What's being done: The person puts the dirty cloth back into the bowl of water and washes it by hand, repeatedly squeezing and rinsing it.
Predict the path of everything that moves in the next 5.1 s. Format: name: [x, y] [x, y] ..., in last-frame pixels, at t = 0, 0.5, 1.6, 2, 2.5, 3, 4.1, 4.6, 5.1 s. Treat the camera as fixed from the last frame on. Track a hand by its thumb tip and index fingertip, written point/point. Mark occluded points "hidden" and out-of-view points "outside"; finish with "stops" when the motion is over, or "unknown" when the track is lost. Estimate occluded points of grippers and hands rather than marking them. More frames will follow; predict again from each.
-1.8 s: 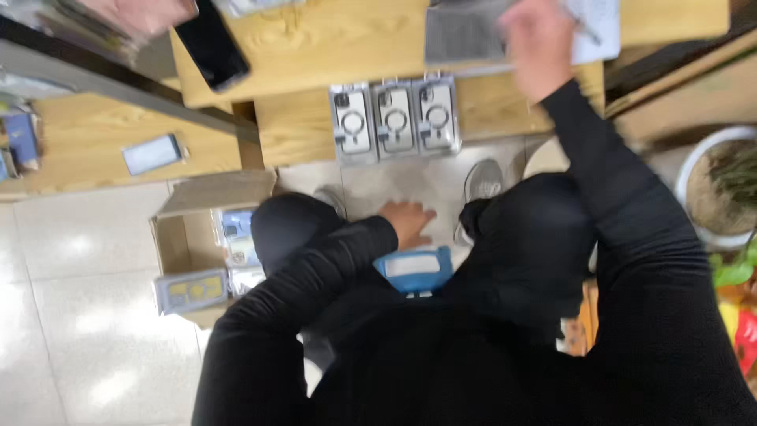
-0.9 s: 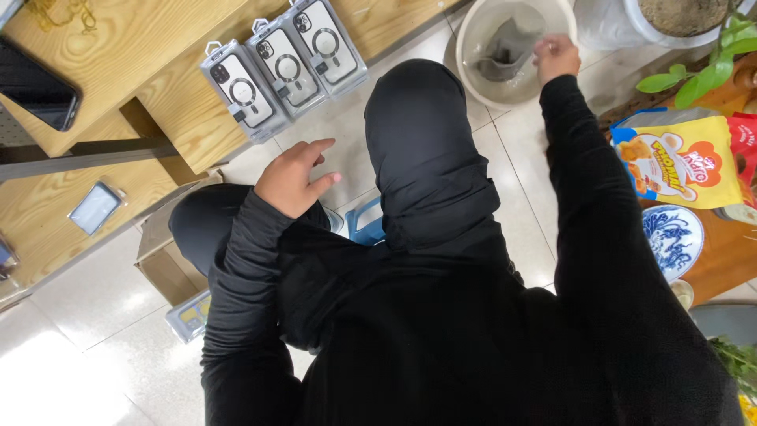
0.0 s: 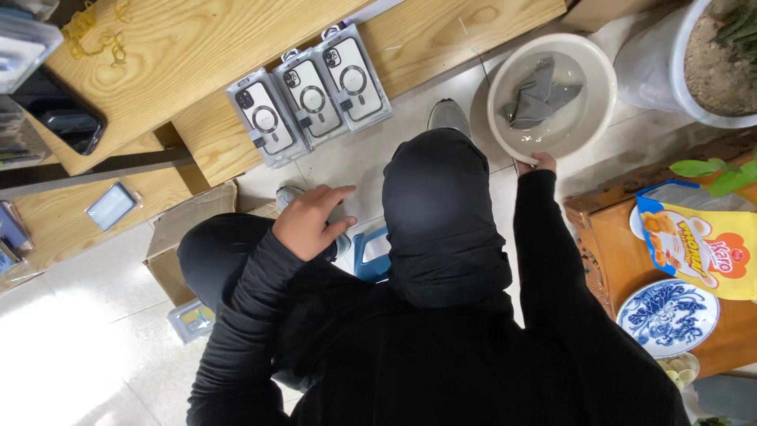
white plastic basin: [551, 98] [607, 121] [337, 173] [340, 203] [349, 204] [349, 210] [321, 254] stops
left hand: [354, 225]/[353, 194] [309, 288]/[311, 248] [211, 242]/[195, 212] [234, 227]/[227, 197] [255, 230]/[238, 217] [258, 238]/[242, 230] outside unknown
right hand: [532, 154]/[534, 148] [616, 204]/[627, 190] [413, 258]/[406, 227] [389, 292]/[391, 261] [429, 291]/[429, 276] [298, 117]/[328, 138] unknown

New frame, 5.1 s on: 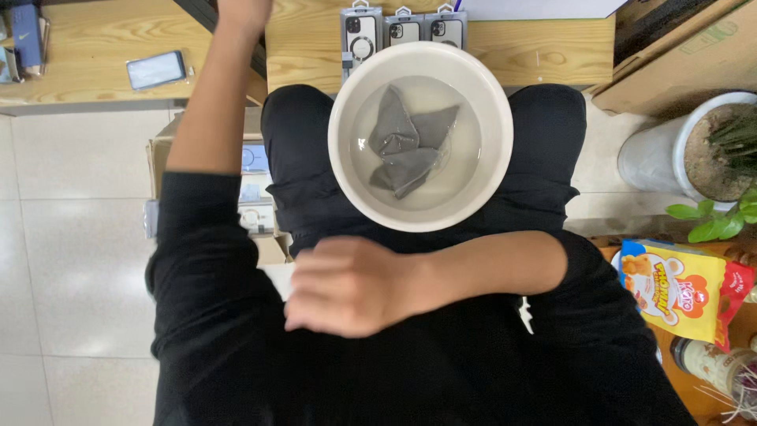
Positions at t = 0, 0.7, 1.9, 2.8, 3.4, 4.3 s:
gray cloth: [407, 142] [411, 148] [422, 124] stops
left hand: [301, 11]/[308, 18] [397, 161]/[402, 137] [385, 113]/[373, 102] [418, 85]/[405, 106] [410, 109]/[405, 112] [412, 95]/[414, 91]
right hand: [288, 326]/[304, 318] [418, 125]/[419, 130] [447, 100]/[463, 100] [430, 87]/[448, 106] [434, 134]/[438, 94] [437, 118]/[449, 94]

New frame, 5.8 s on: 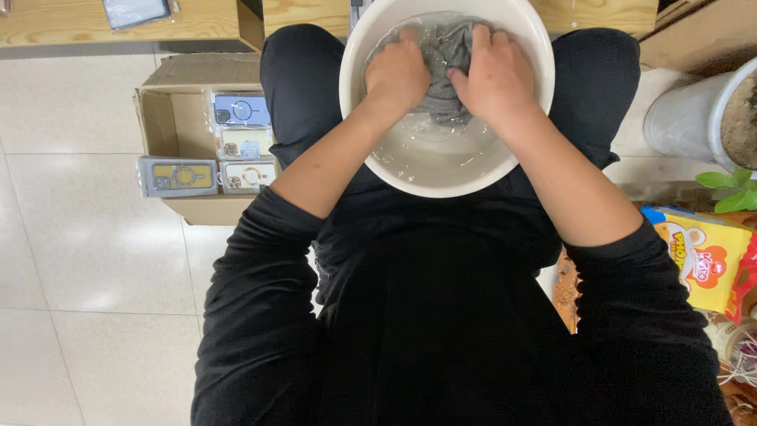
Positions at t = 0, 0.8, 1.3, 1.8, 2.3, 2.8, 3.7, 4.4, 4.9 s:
gray cloth: [442, 73] [439, 72] [431, 64] [445, 86] [441, 86] [449, 74] [449, 89] [448, 80] [452, 95]
left hand: [411, 71]/[408, 52] [408, 32]/[407, 47] [421, 3]/[428, 42] [439, 48]/[454, 71] [408, 77]/[418, 83] [445, 36]/[441, 67] [432, 11]/[441, 46] [434, 47]/[431, 66] [452, 53]/[451, 76]
right hand: [452, 77]/[479, 47] [467, 87]/[480, 90] [439, 41]/[429, 72] [449, 24]/[452, 55] [448, 101]/[474, 98] [456, 18]/[449, 52] [453, 54]/[468, 83] [456, 25]/[480, 49] [455, 29]/[454, 45]

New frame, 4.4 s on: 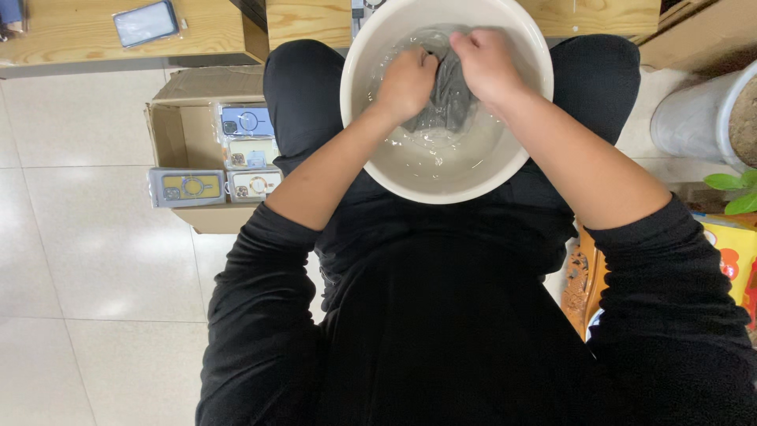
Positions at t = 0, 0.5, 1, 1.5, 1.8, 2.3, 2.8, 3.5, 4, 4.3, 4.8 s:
gray cloth: [446, 89] [450, 104] [440, 106] [434, 110] [448, 102] [429, 124] [438, 125] [444, 99] [441, 126] [443, 134] [448, 125]
left hand: [432, 58]/[429, 77] [449, 63]/[448, 86] [433, 62]/[429, 70] [423, 68]/[413, 74] [447, 59]/[437, 81] [422, 55]/[433, 71] [424, 56]/[441, 74] [420, 57]/[418, 72] [430, 47]/[446, 77] [448, 62]/[453, 96] [438, 57]/[441, 88]
right hand: [453, 36]/[477, 59] [452, 40]/[451, 56] [441, 63]/[458, 90] [457, 87]/[479, 97] [453, 22]/[468, 55] [432, 63]/[441, 90] [437, 57]/[438, 77] [448, 72]/[477, 81] [444, 48]/[447, 81] [447, 56]/[442, 89] [457, 47]/[456, 80]

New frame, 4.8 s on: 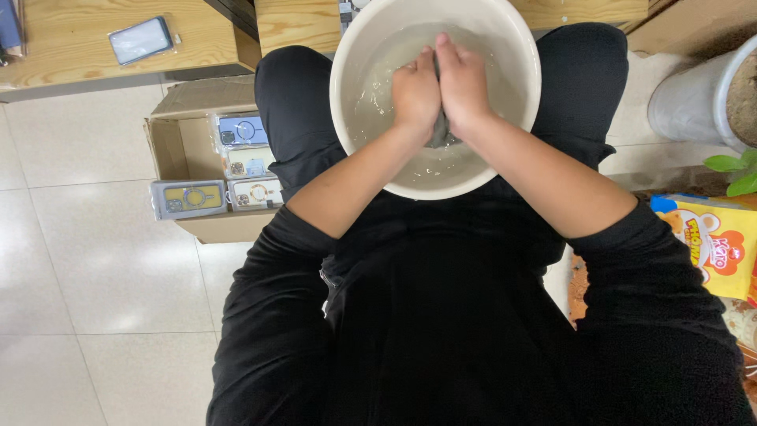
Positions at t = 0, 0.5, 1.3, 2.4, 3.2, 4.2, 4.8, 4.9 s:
gray cloth: [439, 121] [430, 104] [429, 73] [426, 97] [429, 92] [427, 89] [425, 73] [429, 61]
left hand: [424, 54]/[429, 85] [413, 85]/[396, 69] [415, 46]/[406, 75] [414, 32]/[414, 60] [406, 74]/[398, 55] [405, 79]/[411, 61] [415, 41]/[425, 60] [411, 37]/[441, 67]
right hand: [442, 43]/[443, 75] [445, 88]/[451, 79] [454, 80]/[455, 84] [434, 68]/[435, 99] [438, 87]/[447, 95] [429, 86]/[432, 72] [432, 24]/[447, 55] [432, 11]/[439, 35]

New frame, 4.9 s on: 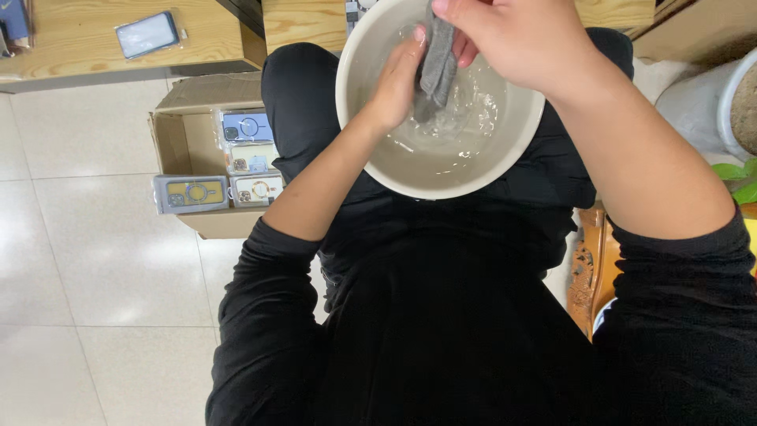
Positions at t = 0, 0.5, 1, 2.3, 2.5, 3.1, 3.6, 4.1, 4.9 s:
gray cloth: [438, 59] [461, 50] [437, 35] [458, 49] [462, 60] hidden hidden [429, 66] hidden
left hand: [420, 34]/[449, 65] [452, 80]/[450, 68] [414, 49]/[440, 35] [429, 71]/[448, 27] [422, 119]/[456, 46] [423, 46]/[438, 23] [412, 78]/[419, 65] [428, 101]/[423, 78] [490, 56]/[486, 19]
right hand: [442, 8]/[449, 33] outside/[500, 26] [462, 85]/outside [435, 88]/[437, 67] [448, 98]/[426, 55] [441, 103]/[452, 82] [436, 77]/[436, 53] [445, 88]/[447, 68] [445, 123]/[493, 84]

